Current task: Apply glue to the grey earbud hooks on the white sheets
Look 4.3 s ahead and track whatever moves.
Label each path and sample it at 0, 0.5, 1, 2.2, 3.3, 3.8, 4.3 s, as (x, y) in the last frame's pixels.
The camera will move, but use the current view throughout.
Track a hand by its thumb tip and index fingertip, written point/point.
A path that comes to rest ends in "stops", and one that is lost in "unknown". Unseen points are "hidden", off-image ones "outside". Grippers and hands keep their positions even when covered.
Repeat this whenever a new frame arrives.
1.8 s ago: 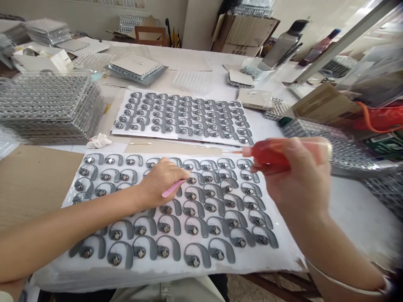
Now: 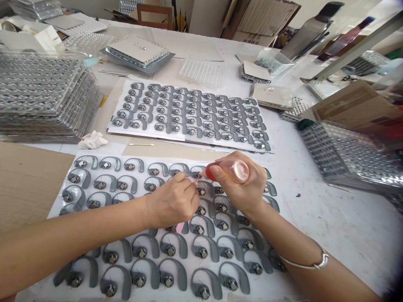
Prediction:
red glue squeeze bottle: (225, 171) (226, 171) (227, 172) (230, 175) (227, 180) stops
pink tweezers: (181, 223) (181, 223) (181, 223) (180, 217) (181, 184) stops
left hand: (196, 193)/(190, 200) (196, 192)/(190, 200) (196, 193)/(190, 199) (196, 190)/(190, 197) (193, 182)/(198, 186) stops
right hand: (211, 165)/(217, 171) (212, 164)/(217, 170) (212, 166)/(217, 174) (216, 168)/(221, 177) (213, 173)/(216, 179) (214, 174)/(217, 178) (216, 173)/(220, 179)

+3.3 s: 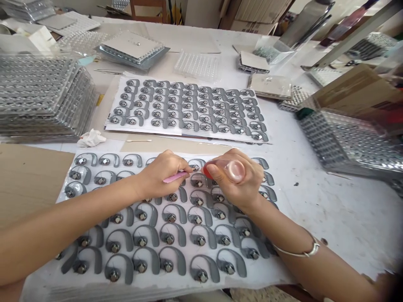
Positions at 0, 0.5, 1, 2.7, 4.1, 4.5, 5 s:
red glue squeeze bottle: (222, 170) (223, 170) (224, 171) (383, 107) (252, 163) stops
pink tweezers: (178, 176) (176, 174) (176, 174) (179, 181) (211, 217) stops
left hand: (189, 174)/(195, 178) (188, 174)/(192, 177) (188, 173)/(192, 177) (190, 178)/(194, 181) (221, 187)/(215, 192) stops
right hand: (208, 164)/(211, 170) (209, 165)/(213, 169) (211, 164)/(215, 170) outside/(366, 102) (235, 162)/(241, 164) stops

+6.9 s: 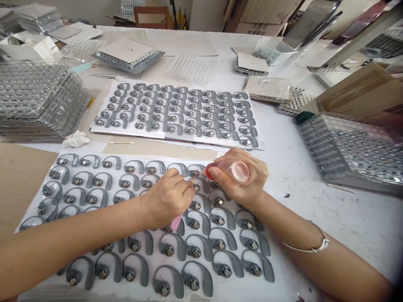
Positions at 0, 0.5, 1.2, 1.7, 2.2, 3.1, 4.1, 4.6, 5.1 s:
red glue squeeze bottle: (225, 171) (224, 173) (224, 175) (226, 177) (225, 179) (250, 178) (223, 190) (225, 191) (227, 192)
pink tweezers: (177, 220) (177, 207) (176, 192) (172, 181) (172, 178) (167, 235) (171, 247) stops
left hand: (192, 190)/(189, 197) (185, 190)/(188, 193) (187, 184)/(192, 188) (188, 180)/(191, 183) (186, 178)/(190, 182) (189, 206)/(191, 208) (191, 210)/(186, 214) stops
right hand: (209, 167)/(214, 169) (207, 170)/(213, 172) (208, 170)/(213, 175) (210, 172)/(214, 175) (210, 174)/(212, 176) (247, 162)/(241, 173) (207, 186)/(212, 183) (208, 186)/(214, 185) (210, 187)/(216, 183)

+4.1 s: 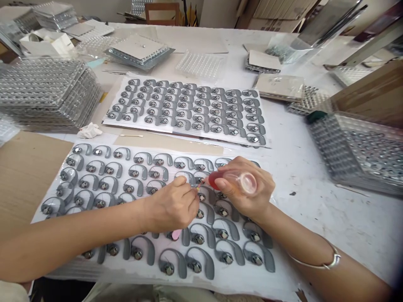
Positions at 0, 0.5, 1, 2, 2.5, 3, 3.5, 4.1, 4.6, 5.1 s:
red glue squeeze bottle: (230, 180) (231, 181) (234, 182) (235, 185) (234, 189) (234, 189) (232, 189) (232, 190) (260, 179) (234, 207)
pink tweezers: (178, 232) (177, 231) (178, 231) (177, 229) (178, 226) (178, 212) (179, 198) (177, 188) (174, 224) (173, 257)
left hand: (197, 199)/(192, 204) (198, 199)/(191, 205) (198, 199)/(191, 205) (198, 198)/(193, 203) (197, 197)/(193, 201) (192, 194)/(194, 198) (192, 190)/(197, 195) (193, 188)/(195, 192) (196, 207)/(199, 212) (196, 219)/(188, 225)
right hand: (214, 176)/(219, 173) (216, 176)/(221, 175) (218, 177)/(223, 173) (217, 180)/(225, 176) (216, 183)/(224, 183) (217, 183)/(224, 185) (217, 182)/(222, 183) (214, 186)/(220, 183) (261, 162)/(255, 175) (215, 201)/(221, 196)

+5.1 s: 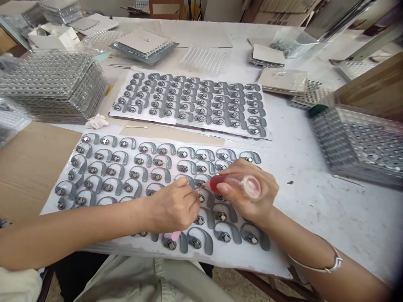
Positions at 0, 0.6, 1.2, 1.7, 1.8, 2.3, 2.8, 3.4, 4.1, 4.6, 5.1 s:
red glue squeeze bottle: (233, 185) (230, 184) (230, 182) (232, 183) (232, 182) (239, 187) (237, 185) (235, 186) (237, 189) (258, 182) (244, 189)
pink tweezers: (176, 233) (176, 232) (176, 233) (176, 232) (175, 232) (175, 231) (175, 231) (175, 229) (176, 222) (179, 207) (180, 198)
left hand: (198, 201)/(190, 207) (198, 201)/(190, 206) (199, 200)/(191, 206) (199, 201)/(191, 207) (198, 201)/(191, 207) (197, 200)/(191, 206) (198, 200)/(190, 207) (198, 201)/(191, 207) (192, 199)/(191, 205) (190, 194)/(193, 200) (192, 192)/(197, 198)
right hand: (216, 181)/(222, 176) (213, 180)/(219, 176) (214, 177)/(220, 176) (216, 177)/(222, 177) (215, 178)/(222, 175) (224, 181)/(230, 176) (221, 180)/(227, 175) (219, 181)/(226, 178) (219, 184)/(227, 185) (246, 173)/(243, 178) (233, 184)/(235, 181)

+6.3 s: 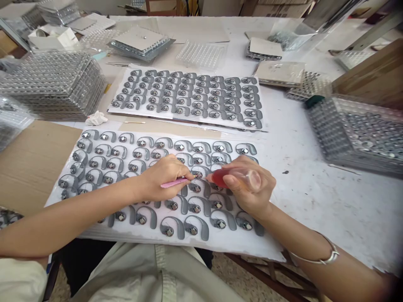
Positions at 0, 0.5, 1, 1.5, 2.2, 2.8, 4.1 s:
red glue squeeze bottle: (234, 179) (232, 186) (229, 191) (320, 158) (224, 190) (222, 190) (225, 192)
pink tweezers: (176, 182) (176, 182) (176, 182) (173, 199) (166, 236) stops
left hand: (188, 180)/(191, 185) (187, 180)/(189, 186) (188, 180)/(190, 187) (187, 190)/(191, 194) (189, 205)/(181, 211) stops
right hand: (222, 175)/(224, 172) (216, 186)/(221, 174) (210, 190)/(217, 178) (334, 137)/(296, 164) (208, 188)/(213, 182) (207, 188)/(212, 180) (210, 188)/(215, 183)

